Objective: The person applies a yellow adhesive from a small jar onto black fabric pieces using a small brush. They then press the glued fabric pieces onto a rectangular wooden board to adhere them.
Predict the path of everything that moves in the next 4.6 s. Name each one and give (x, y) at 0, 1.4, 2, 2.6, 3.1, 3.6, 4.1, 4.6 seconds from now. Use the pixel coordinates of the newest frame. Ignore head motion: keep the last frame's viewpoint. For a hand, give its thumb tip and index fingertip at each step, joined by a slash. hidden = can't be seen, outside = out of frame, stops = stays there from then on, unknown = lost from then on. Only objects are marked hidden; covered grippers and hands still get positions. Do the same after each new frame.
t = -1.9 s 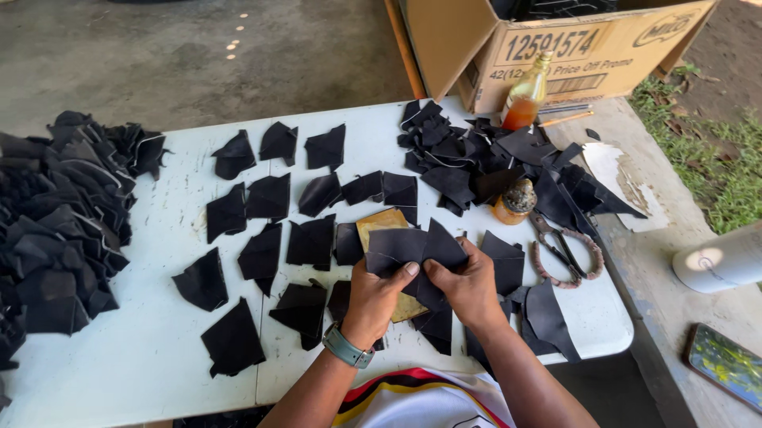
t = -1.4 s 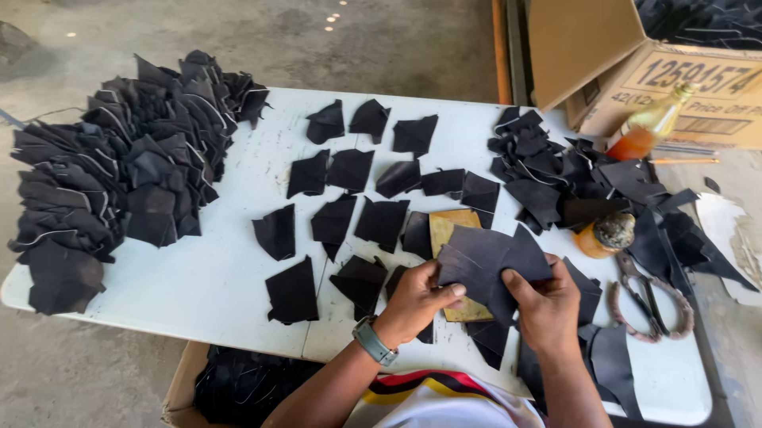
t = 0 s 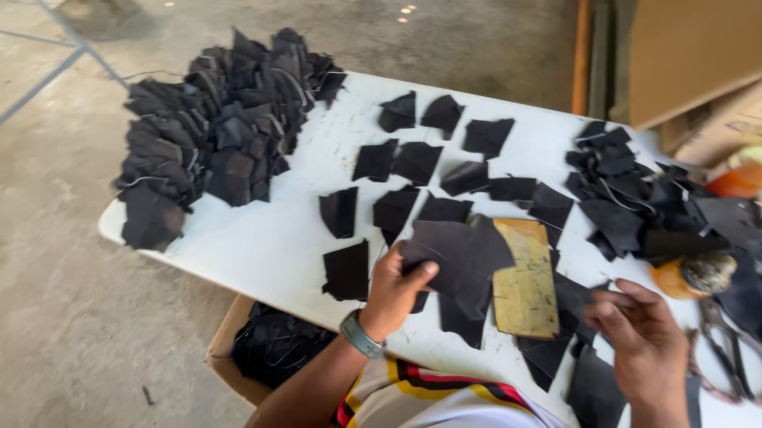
large joined black fabric piece: (458, 259) (282, 237) stops
yellowish rectangular wooden board: (524, 277) (534, 270) outside outside stops
black fabric piece with rounded edge: (550, 264) (550, 264) (550, 264) (548, 273) (535, 276) (542, 253) (578, 274) (590, 260)
notched black fabric piece: (574, 303) (574, 303) (574, 303) (574, 303) (576, 299) (594, 277) (616, 285) (616, 285)
seamed black fabric piece: (543, 357) (543, 357) (543, 357) (543, 357) (543, 357) (543, 357) (543, 357) (552, 341)
left hand: (433, 265)/(433, 254) (503, 320)/(512, 272) (530, 300)/(524, 280) (548, 266)/(550, 240) (549, 278)/(553, 246) (541, 239)/(540, 222) (589, 259)/(592, 243) (550, 336)/(557, 292)
right hand: (608, 308)/(618, 286) (549, 283)/(590, 222) outside (714, 350)/(723, 331) (606, 317)/(608, 286) (611, 283)/(616, 252) (691, 303)/(702, 278) (565, 344)/(583, 309)

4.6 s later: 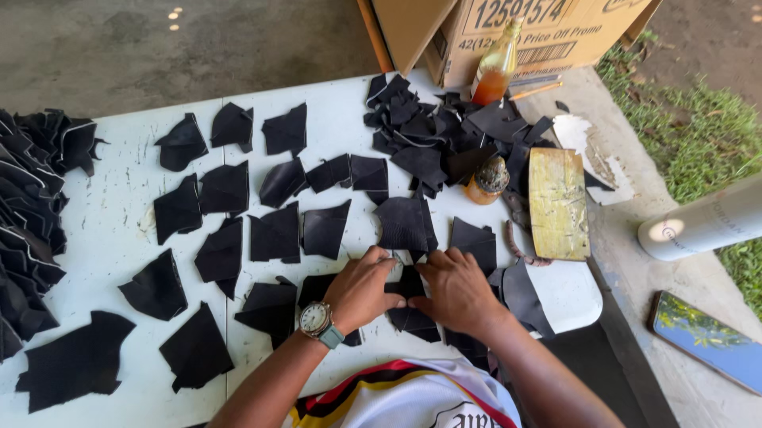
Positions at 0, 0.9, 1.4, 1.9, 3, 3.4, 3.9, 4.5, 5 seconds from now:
seamed black fabric piece: (411, 303) (397, 233) (394, 229) (394, 229) hidden hidden hidden hidden hidden
squarish black fabric piece: (319, 297) (319, 297) (305, 320) (318, 316) (355, 235) (354, 230) (359, 219) hidden hidden
notched square black fabric piece: (275, 233) (275, 233) (275, 233) (275, 233) (275, 233) (275, 233) (263, 243) (338, 229) (340, 236)
angular black fabric piece: (269, 310) (269, 310) (269, 310) (269, 310) (269, 310) (269, 310) (269, 310) (235, 313) (274, 300)
left hand: (400, 304)/(392, 262) (391, 222)/(392, 202) (301, 241)/(299, 223) (332, 247)/(329, 213) (317, 184)/(333, 186) (247, 258)/(243, 246) (259, 279)/(250, 252) (278, 305)/(310, 269) (301, 281)/(299, 279)
right hand: (414, 304)/(416, 265) (437, 287)/(438, 262) (335, 317)/(336, 273) (338, 317)/(339, 274) (371, 237)/(372, 206) (349, 227)/(350, 199) (276, 243)/(285, 217) (351, 223)/(342, 191) (390, 236)/(392, 214)

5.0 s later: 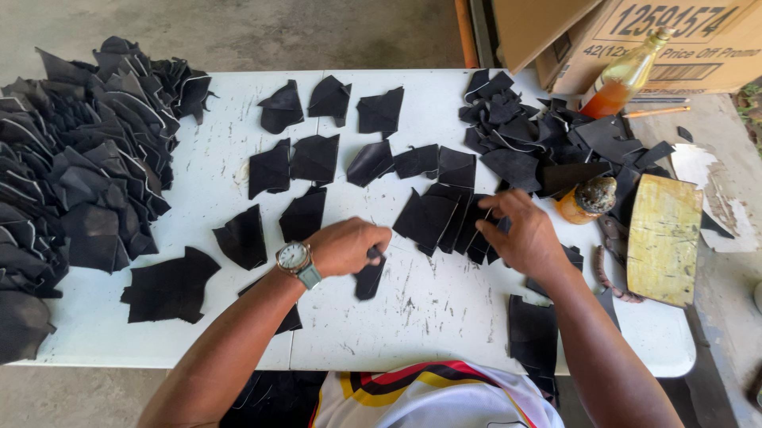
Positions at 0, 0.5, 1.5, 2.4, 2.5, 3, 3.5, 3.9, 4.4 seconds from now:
angular black fabric piece: (370, 271) (411, 225) (399, 213) hidden hidden hidden hidden hidden hidden
pointed black fabric piece: (302, 215) (302, 215) (286, 222) (400, 214) (398, 217) hidden hidden hidden hidden
wedge-shaped black fabric piece: (242, 238) (242, 238) (240, 240) (374, 220) (374, 220) (375, 212) stops
diamond-shaped black fabric piece: (279, 309) (279, 309) (279, 309) (279, 309) (279, 309) (272, 295) (357, 314) (523, 323) (530, 328)
left hand: (374, 256)/(373, 254) (419, 211)/(422, 197) (242, 240)/(230, 210) (383, 209)/(382, 184) (378, 208)/(374, 180) (281, 293)/(267, 261) (364, 307)/(362, 287) (528, 317)/(530, 299) (536, 321)/(534, 290)
right hand: (477, 227)/(482, 206) (442, 256)/(435, 246) (304, 219)/(314, 184) (409, 201)/(406, 164) (407, 201)/(404, 166) (367, 264)/(358, 239) (419, 274)/(409, 250) (583, 298)/(580, 266) (600, 322)/(625, 291)

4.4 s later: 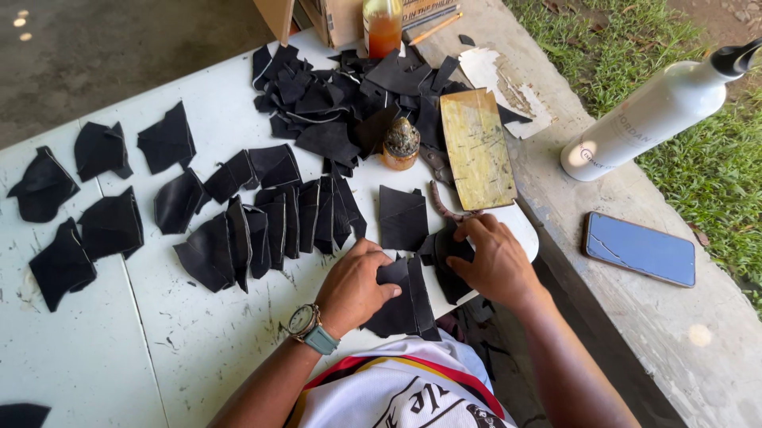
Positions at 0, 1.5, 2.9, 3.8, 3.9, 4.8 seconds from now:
rectangular black fabric piece: (419, 295) (378, 313) hidden hidden hidden hidden
diamond-shaped black fabric piece: (392, 301) (327, 334) (139, 290) stops
curved black fabric piece: (43, 185) (43, 185) (43, 185) (69, 183) (46, 177) (347, 300)
small black fabric piece: (101, 151) (101, 151) (101, 151) (88, 160) (66, 147) (359, 283)
rounded black fabric piece: (452, 262) (413, 248) hidden hidden hidden hidden
left hand: (396, 291)/(387, 261) (328, 327)/(329, 302) (65, 216)/(53, 207) (51, 180)/(25, 177) (25, 175)/(2, 174) (325, 292)/(309, 286)
right hand: (451, 263)/(461, 226) (413, 243)/(422, 215) (145, 214)/(136, 192) (101, 158)/(102, 130) (86, 147)/(85, 119) (352, 279)/(347, 248)

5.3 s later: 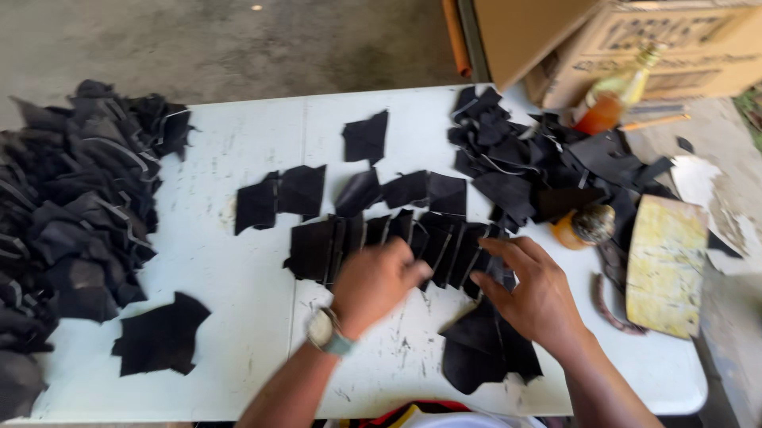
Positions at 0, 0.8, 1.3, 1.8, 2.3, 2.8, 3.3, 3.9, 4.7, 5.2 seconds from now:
black fabric piece with pointed corner: (366, 137) (366, 137) (366, 137) (366, 137) (366, 137) (366, 137) (354, 134) (359, 182) (416, 332) (439, 335)
four-sided black fabric piece: (256, 203) (264, 206) (248, 198) (372, 295) (420, 352) (415, 346) (415, 346) (415, 346) hidden hidden
broad black fabric piece: (301, 190) (289, 196) (297, 157) (437, 322) (458, 342) (448, 339) (448, 339) (448, 339) hidden hidden
left hand: (425, 270)/(402, 266) (264, 203)/(241, 188) (242, 185)/(223, 179) (371, 283)/(360, 268) (429, 342)/(411, 318) (350, 151)/(337, 138) (353, 154)/(334, 129) (360, 174)/(353, 149) (414, 331)/(404, 300) (431, 328)/(426, 316)
right hand: (477, 279)/(484, 242) (292, 205)/(306, 168) (303, 154)/(315, 128) (444, 324)/(451, 292) (458, 338)/(459, 295) (372, 173)/(379, 155) (363, 146)/(380, 136) (373, 199)/(386, 147) (451, 374)/(449, 347) (473, 344)/(477, 295)

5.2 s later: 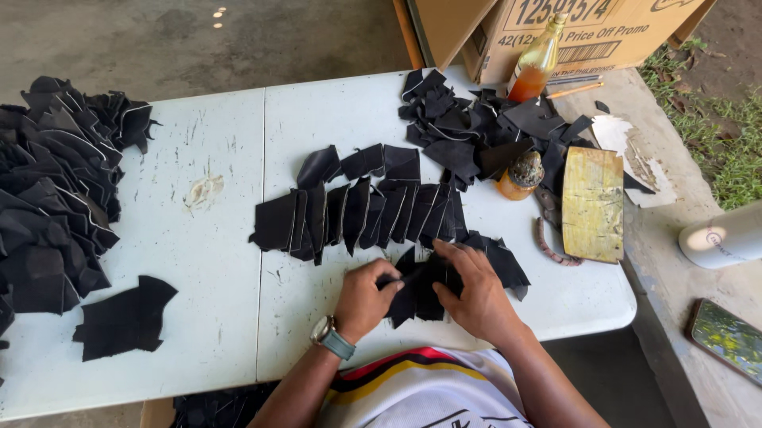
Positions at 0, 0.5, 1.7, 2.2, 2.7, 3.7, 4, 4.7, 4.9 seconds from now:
yellowish rectangular wooden board: (593, 203) (593, 203) (590, 206) (631, 199) (449, 232) (431, 233) (431, 233) (408, 235) (411, 237)
black fabric piece with pointed corner: (407, 285) (387, 286) (457, 289) (493, 261) (434, 237) (425, 233) (425, 233) (402, 234) (405, 235)
triangular black fabric scrap: hidden hidden hidden (668, 250) (500, 253) (488, 249) (489, 248) (503, 260) (476, 262)
left hand: (401, 284)/(395, 273) (386, 279)/(376, 275) (453, 280)/(448, 265) (484, 252)/(478, 244) (426, 218)/(427, 202) (360, 206)/(413, 198) (360, 208)/(411, 199) (399, 232)/(399, 212) (400, 232)/(401, 211)
right hand: (438, 287)/(437, 240) (544, 224)/(581, 184) (586, 235)/(645, 209) (635, 237)/(641, 220) (473, 258)/(470, 245) (457, 256)/(460, 246) (455, 257)/(460, 248) (509, 255)/(500, 233) (488, 248)/(484, 234)

